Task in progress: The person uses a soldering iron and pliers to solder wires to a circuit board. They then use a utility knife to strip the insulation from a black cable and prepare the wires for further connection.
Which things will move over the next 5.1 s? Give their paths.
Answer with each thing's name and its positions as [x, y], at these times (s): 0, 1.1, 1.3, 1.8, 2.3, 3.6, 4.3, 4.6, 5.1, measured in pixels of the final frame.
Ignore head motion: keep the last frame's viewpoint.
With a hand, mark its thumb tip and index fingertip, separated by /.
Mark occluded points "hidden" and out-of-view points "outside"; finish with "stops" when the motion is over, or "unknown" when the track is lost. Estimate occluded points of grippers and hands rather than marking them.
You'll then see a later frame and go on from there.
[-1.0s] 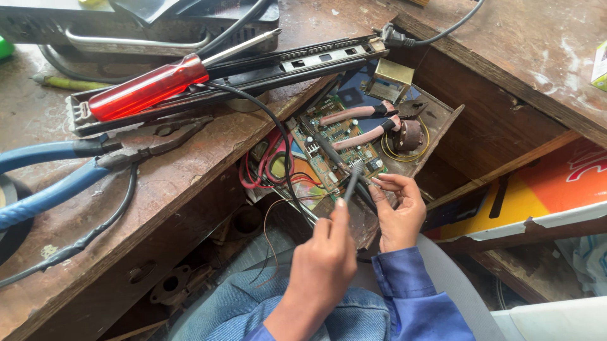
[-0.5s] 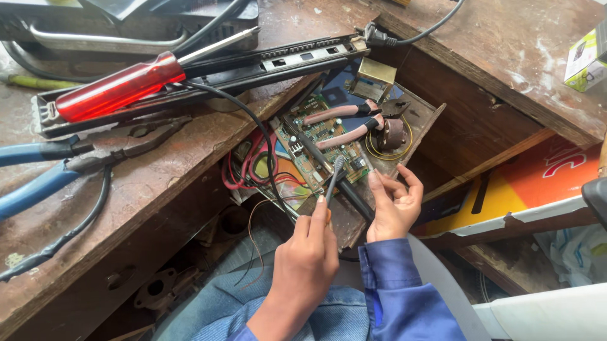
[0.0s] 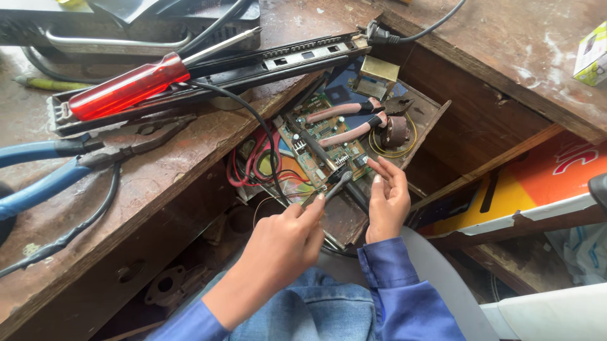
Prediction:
orange-handled soldering iron: [322, 200] [360, 159] [353, 153] [373, 160] stops
red-handled screwdriver: [161, 74] [161, 74] [161, 74] [161, 74] [152, 70] outside outside stops
blue-handled pliers: [71, 159] [71, 159] [71, 159] [71, 159] [71, 159] [71, 159] [71, 159] [71, 159] [81, 171]
left hand: [317, 234]/[319, 202] [350, 172]/[350, 131] [274, 118]/[266, 82] [172, 59]/[178, 16] [162, 71]/[172, 59] outside [115, 223]/[92, 201] [92, 188]/[26, 121] [81, 198]/[66, 141]
right hand: [378, 179]/[382, 159] [357, 178]/[369, 163] [349, 175]/[372, 157] [357, 171]/[356, 175] [348, 175]/[352, 178] [348, 176]/[352, 178] [349, 176]/[354, 178] stops

